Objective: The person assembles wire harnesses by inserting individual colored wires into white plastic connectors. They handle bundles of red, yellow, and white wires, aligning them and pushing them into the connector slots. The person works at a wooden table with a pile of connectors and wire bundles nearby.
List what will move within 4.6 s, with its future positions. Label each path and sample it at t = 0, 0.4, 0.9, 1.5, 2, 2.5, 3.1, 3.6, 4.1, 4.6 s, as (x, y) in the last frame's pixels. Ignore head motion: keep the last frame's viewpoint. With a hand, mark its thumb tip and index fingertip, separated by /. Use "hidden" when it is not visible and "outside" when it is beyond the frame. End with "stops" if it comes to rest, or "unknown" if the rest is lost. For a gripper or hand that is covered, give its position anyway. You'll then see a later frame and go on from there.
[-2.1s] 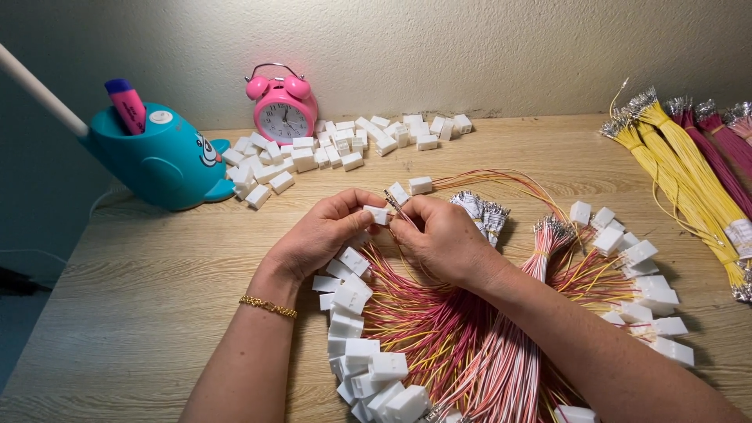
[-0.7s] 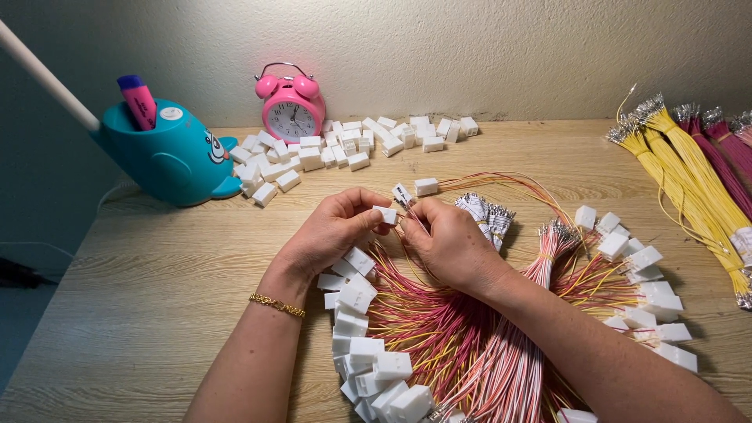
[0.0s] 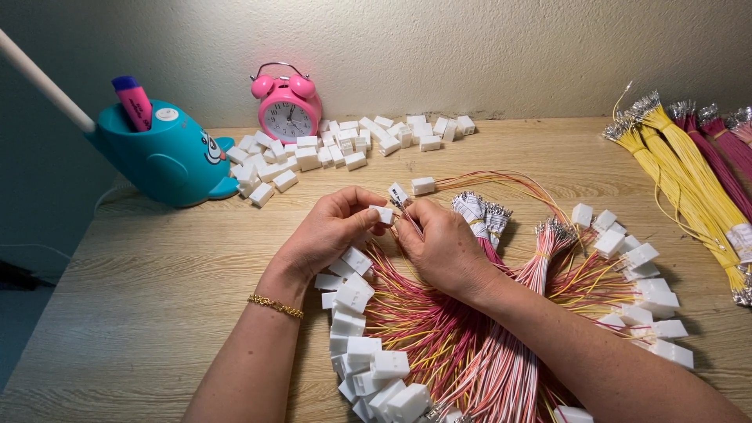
white and red striped wire: (410, 219) (421, 200) (380, 247) (407, 270) stops
right hand: (399, 223)/(405, 228) (413, 215)/(414, 226) (382, 252)/(380, 270) (391, 236)/(395, 238) (408, 224)/(406, 234) (411, 229)/(416, 235) (410, 226)/(411, 234) (406, 222)/(406, 226) stops

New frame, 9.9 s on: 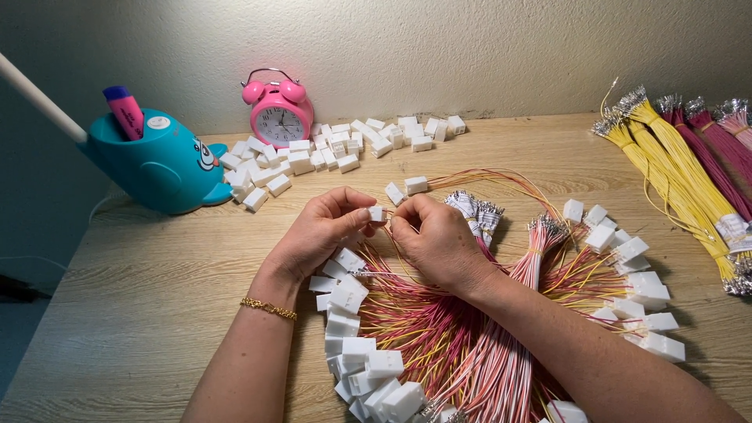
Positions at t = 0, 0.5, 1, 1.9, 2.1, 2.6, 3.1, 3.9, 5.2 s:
left hand: (372, 216)/(375, 206) (373, 216)/(374, 206) (374, 215)/(375, 205) (371, 210)/(377, 201) (375, 210)/(384, 202) (384, 218)/(386, 208) (386, 219)/(386, 211) (382, 222)/(384, 216) (383, 226)/(386, 216)

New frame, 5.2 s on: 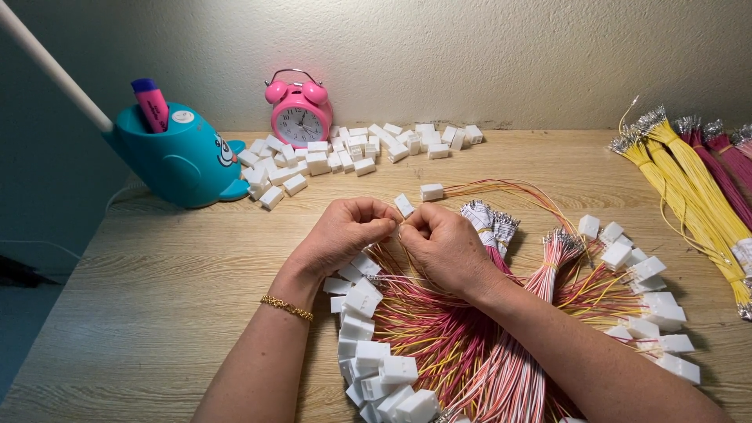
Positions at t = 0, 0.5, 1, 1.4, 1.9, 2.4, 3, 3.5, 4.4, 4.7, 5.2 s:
left hand: (399, 231)/(402, 221) (396, 231)/(399, 220) (390, 220)/(399, 215) (386, 217)/(397, 211) (389, 215)/(398, 209) stops
right hand: (406, 230)/(406, 235) (404, 228)/(405, 233) (417, 228)/(423, 227) (415, 231)/(420, 235) (410, 228)/(410, 228) stops

